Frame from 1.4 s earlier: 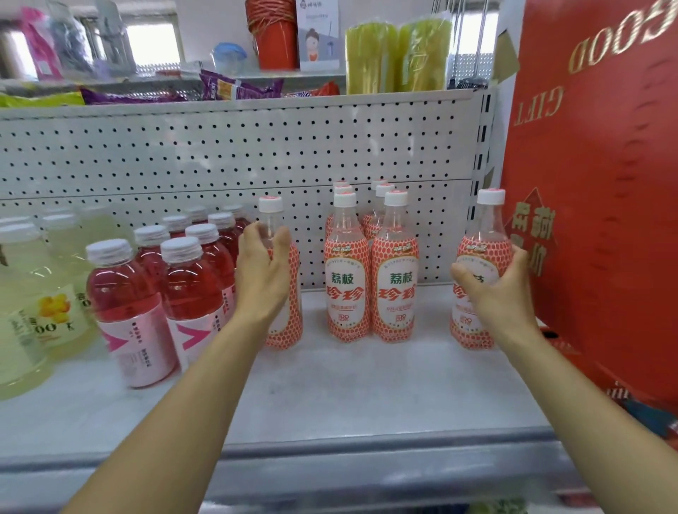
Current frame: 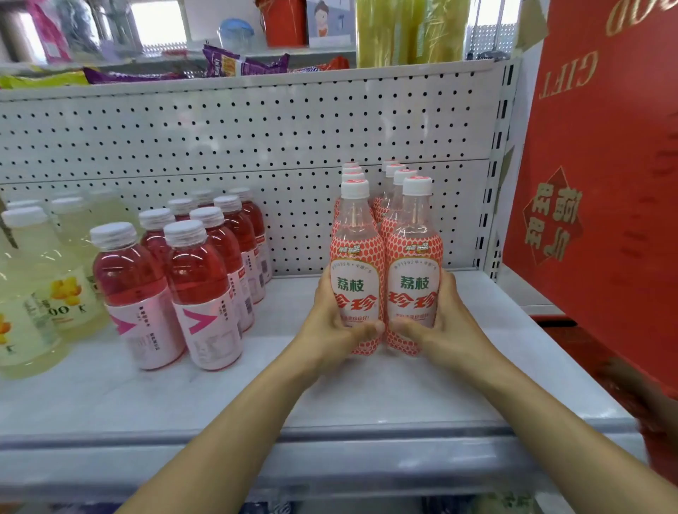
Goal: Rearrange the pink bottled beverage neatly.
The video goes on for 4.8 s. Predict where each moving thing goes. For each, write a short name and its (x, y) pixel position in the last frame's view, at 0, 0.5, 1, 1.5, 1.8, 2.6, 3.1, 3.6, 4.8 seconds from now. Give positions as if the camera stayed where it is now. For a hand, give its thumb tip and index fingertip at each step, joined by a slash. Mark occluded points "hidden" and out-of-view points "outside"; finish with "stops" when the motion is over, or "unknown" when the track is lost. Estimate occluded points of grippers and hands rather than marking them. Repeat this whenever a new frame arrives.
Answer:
pink vitamin water bottle: (138, 299) (138, 299) (142, 297) (184, 293) (187, 291) (214, 280) stops
pink vitamin water bottle: (202, 298) (202, 298) (218, 296) (241, 291) (248, 288) (276, 285) stops
pale yellow C100 drink bottle: hidden outside outside outside outside outside (2, 295) (11, 293) outside
pale yellow C100 drink bottle: (15, 313) (15, 313) (15, 313) (15, 313) (15, 313) (15, 313) (20, 296) (26, 292) outside
left hand: (382, 333)/(354, 272) (318, 349)/(283, 279) (156, 333)/(95, 256) (178, 335)/(168, 271) (177, 342)/(164, 273) outside outside/(7, 285) outside/(8, 280) outside
right hand: (388, 320)/(418, 264) (330, 315)/(351, 247) (166, 331)/(220, 259) (181, 321)/(220, 266) (174, 332)/(217, 274) outside/(9, 256) (1, 340)/(28, 283) outside/(45, 284) outside

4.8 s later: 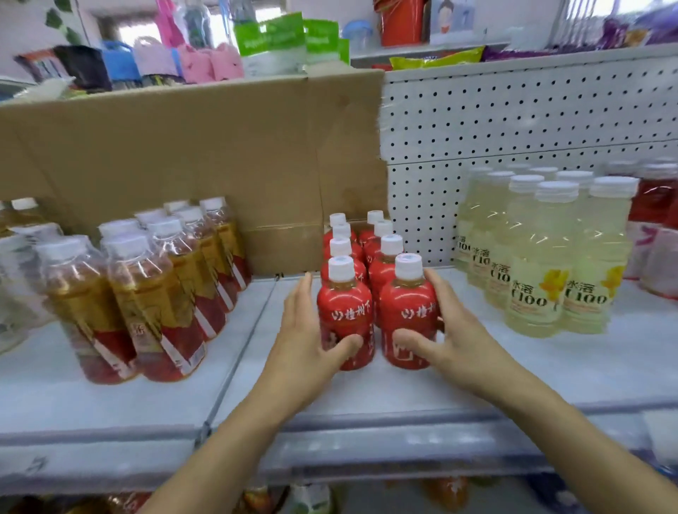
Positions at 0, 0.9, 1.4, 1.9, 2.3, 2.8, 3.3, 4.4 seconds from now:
small red hawthorn juice bottle: (408, 313) (396, 306) (387, 307) (387, 307) (387, 307) (387, 307) hidden hidden
gold energy drink bottle: (89, 312) (89, 312) (89, 312) (115, 304) (113, 301) (112, 301) (101, 302) (101, 302)
gold energy drink bottle: (155, 308) (155, 308) (155, 308) (153, 302) (158, 298) (157, 298) (42, 301) hidden
left hand: (363, 337)/(317, 267) (363, 338)/(328, 281) (108, 349)/(48, 286) (121, 342)/(115, 286) (126, 337)/(107, 283) (123, 339)/(111, 293) outside outside
right hand: (394, 334)/(414, 265) (385, 326)/(414, 260) (184, 339)/(204, 275) (150, 332)/(161, 283) (154, 327)/(173, 282) (162, 343)/(173, 291) (9, 311)/(24, 249) outside

